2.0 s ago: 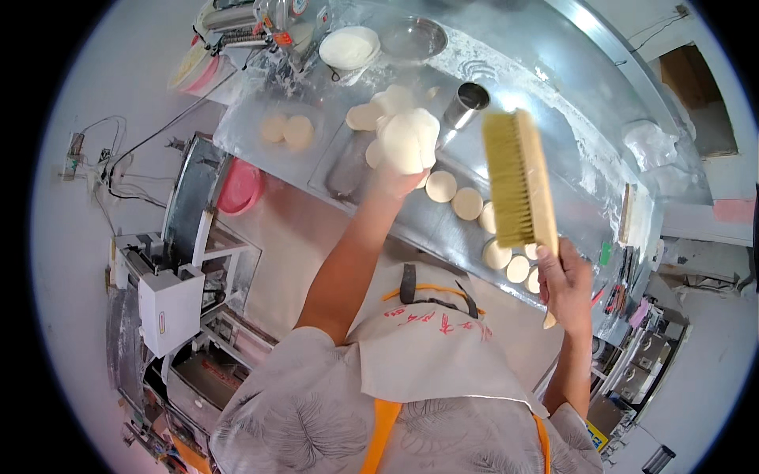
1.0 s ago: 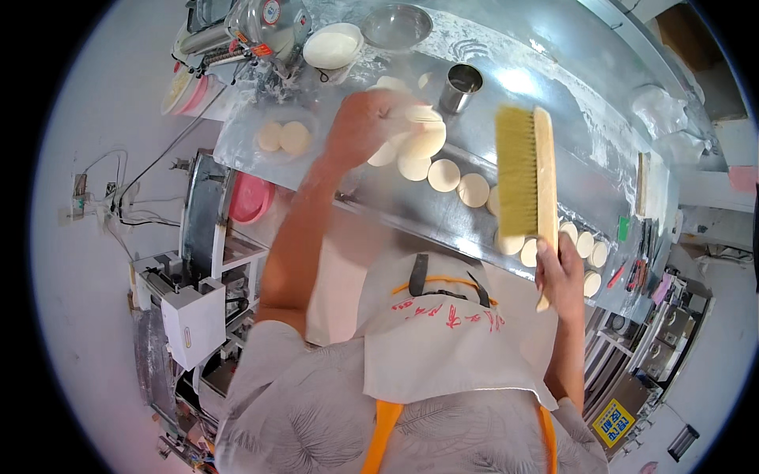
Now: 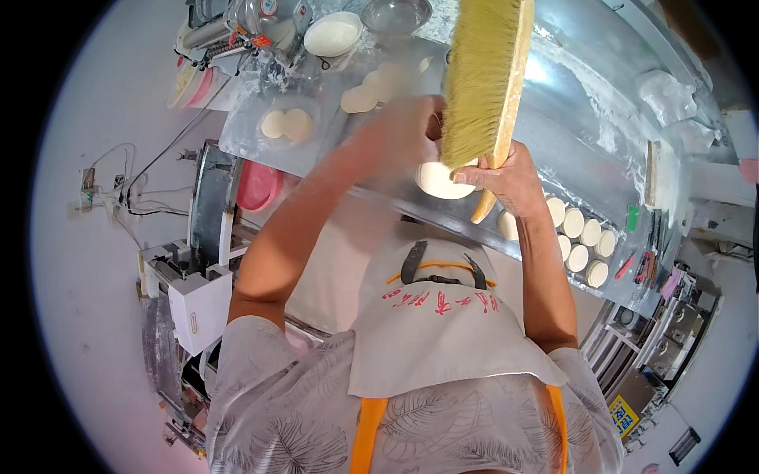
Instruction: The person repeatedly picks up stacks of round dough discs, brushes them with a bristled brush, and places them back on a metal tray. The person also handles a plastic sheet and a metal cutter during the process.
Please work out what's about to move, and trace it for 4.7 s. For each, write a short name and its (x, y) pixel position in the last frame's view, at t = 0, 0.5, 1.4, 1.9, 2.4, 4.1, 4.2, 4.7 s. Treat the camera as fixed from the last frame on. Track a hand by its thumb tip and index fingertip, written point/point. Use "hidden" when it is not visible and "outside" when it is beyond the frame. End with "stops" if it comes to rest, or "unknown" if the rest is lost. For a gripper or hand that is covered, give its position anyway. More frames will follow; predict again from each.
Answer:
wooden brush with yellow bristles: (490, 89) (500, 103) (537, 146) (508, 134) (479, 154) (448, 163) (455, 170) (459, 170)
stack of round dough discs: (445, 177) (428, 161) (420, 144) (428, 132) (407, 136) (373, 121) (371, 120) (393, 114)
left hand: (447, 140)/(443, 123) (422, 163)/(429, 141) (415, 137)/(420, 114) (418, 119)/(430, 105) (398, 114)/(408, 99) (365, 119)/(387, 86) (361, 121)/(384, 87) (398, 98)/(403, 89)
right hand: (455, 175)/(460, 146) (434, 161)/(446, 146) (565, 208)/(548, 223) (540, 207)/(529, 219) (523, 221)/(513, 230) (491, 229)/(503, 219) (499, 233)/(510, 225) (495, 247)/(508, 229)

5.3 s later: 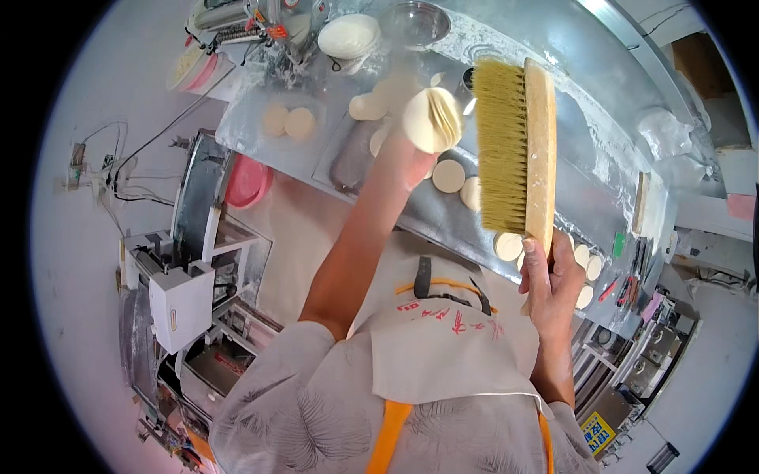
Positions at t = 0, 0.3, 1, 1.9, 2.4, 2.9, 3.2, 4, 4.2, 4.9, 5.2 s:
wooden brush with yellow bristles: (522, 156) (495, 141) (500, 204) (467, 238) (555, 142) (557, 148) stops
stack of round dough discs: (432, 120) (428, 124) (411, 114) (406, 123) (420, 161) (452, 183) (437, 185) (330, 156) (317, 149) stops
loose dough disc piece: hidden hidden hidden hidden hidden hidden (435, 182) (422, 142) (405, 83) stops
left hand: (419, 97)/(436, 87) (422, 109)/(444, 96) (407, 100)/(409, 84) (396, 115)/(413, 103) (404, 156)/(419, 143) (442, 176)/(448, 165) (433, 179)/(445, 166) (321, 153)/(341, 141) (320, 162)/(332, 136) (308, 152)/(337, 128) (300, 155)/(335, 127)
right hand: (528, 241)/(531, 231) (511, 231)/(521, 218) (514, 272)/(522, 268) (503, 292)/(510, 286) (555, 165)/(556, 174) (523, 196)/(523, 177) (455, 193)/(456, 165) (365, 104)/(377, 84) (332, 137)/(336, 113) (332, 176)/(325, 157) (330, 166)/(330, 142)

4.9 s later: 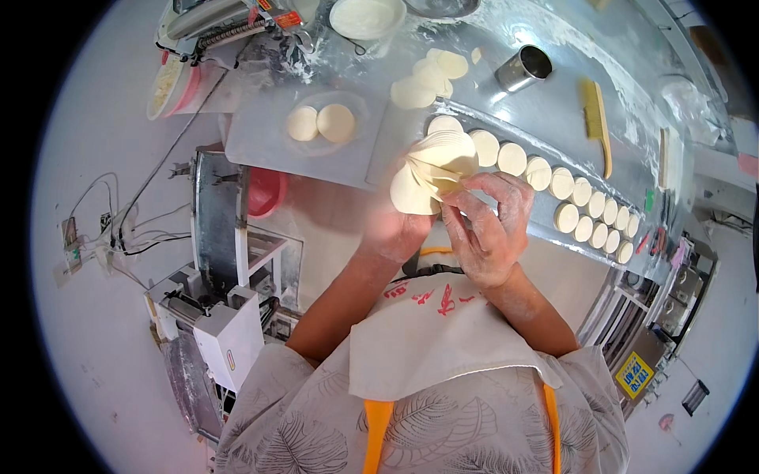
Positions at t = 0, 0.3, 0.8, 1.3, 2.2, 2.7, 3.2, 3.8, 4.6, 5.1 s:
stack of round dough discs: (433, 173) (432, 174) (431, 177) (434, 187) (423, 183) (435, 152) (423, 167) (299, 127) (298, 120) (298, 120)
left hand: (412, 180)/(430, 142) (408, 188)/(430, 141) (404, 193)/(423, 147) (390, 189)/(410, 155) (423, 172)/(412, 154) (386, 119)/(443, 115) (372, 137)/(437, 132) (310, 130)/(330, 139) (293, 130)/(289, 144) (286, 128)/(284, 127)
right hand: (448, 205)/(452, 192) (450, 198)/(464, 178) (446, 206)/(449, 188) (452, 205)/(473, 170) (452, 155)/(422, 165) (449, 148)/(444, 135) (435, 158)/(440, 145) (314, 117)/(318, 112) (354, 96)/(358, 85) (366, 114)/(377, 110)

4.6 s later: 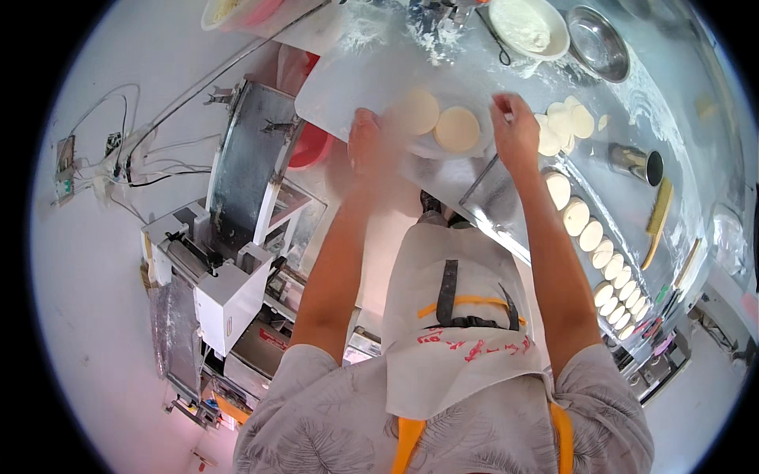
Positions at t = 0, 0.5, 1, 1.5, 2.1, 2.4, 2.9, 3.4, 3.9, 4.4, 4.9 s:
clear plastic sheet: (439, 123) (429, 119) (440, 125) (440, 123) (444, 115) (446, 109) (439, 121) (442, 124) (435, 116) (432, 128) (437, 130)
left hand: (393, 112)/(378, 124) (379, 102)/(374, 99) (381, 107)/(371, 106) (394, 104)/(391, 97) (392, 104)/(396, 77) (383, 107)/(395, 74) (400, 132)/(381, 108) (377, 117)/(376, 115) (391, 91)/(385, 100) (373, 120)/(371, 123) (385, 137)/(376, 131)
right hand: (484, 109)/(490, 97) (477, 127)/(485, 124) (494, 147)/(502, 144) (499, 153)/(511, 161) (518, 131)/(505, 140) (520, 126)/(507, 134) (478, 132)/(523, 128) (498, 138)/(494, 131) (470, 111)/(483, 120) (478, 128)/(486, 130) (486, 151)/(501, 142)

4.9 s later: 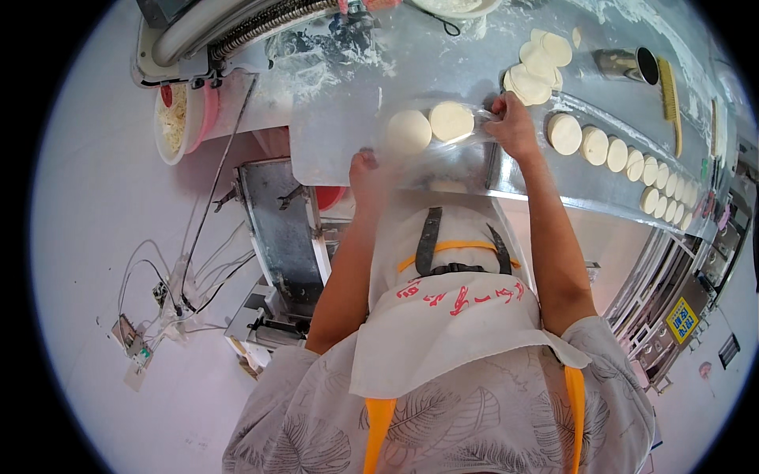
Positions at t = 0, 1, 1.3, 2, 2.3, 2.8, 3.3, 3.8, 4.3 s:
stack of round dough discs: (650, 200) (650, 200) (643, 196) (606, 205) (590, 205) (640, 222) (646, 197) (642, 193) (665, 203)
left hand: (391, 158)/(380, 156) (329, 161)/(331, 159) (435, 223)/(433, 221) (608, 210)/(609, 206) (592, 209)/(585, 203) (641, 219)/(630, 213) (602, 196)/(595, 198) (617, 176)/(615, 188) (660, 184)/(663, 195)
right hand: (486, 125)/(496, 110) (580, 164)/(583, 160) (654, 201)/(656, 196) (615, 204)/(616, 201) (608, 205)/(604, 206) (655, 229)/(644, 211) (658, 200)/(651, 189) (649, 203)/(645, 194) (665, 223)/(677, 209)

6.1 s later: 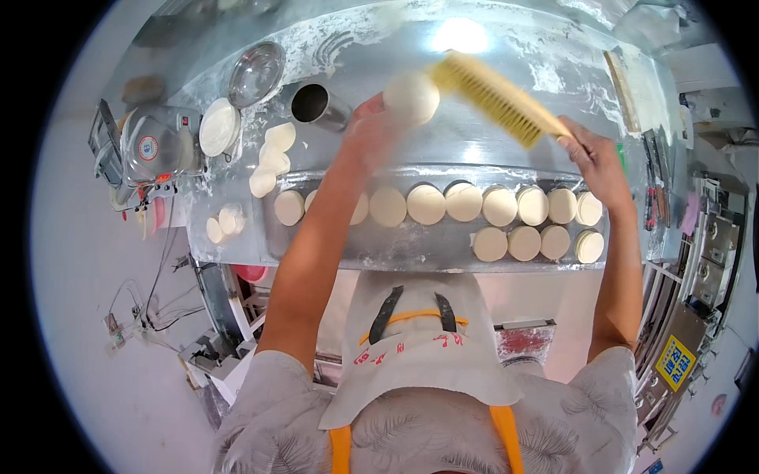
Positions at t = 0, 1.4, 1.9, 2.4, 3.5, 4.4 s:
wooden brush with yellow bristles: (498, 100) (469, 86) (458, 90) stops
stack of round dough discs: (410, 100) (382, 125) (387, 195) (386, 178) (322, 242) (332, 266)
left hand: (416, 111)/(415, 92) (372, 134)/(380, 118) (384, 195)/(379, 175) (303, 227)/(315, 226) (307, 242)/(327, 223) (312, 268)/(320, 248)
right hand: (562, 143)/(559, 122) (503, 108)/(497, 108) (414, 175)/(396, 177) (391, 180)/(392, 169) (332, 228)/(340, 221) (379, 214)/(319, 230)

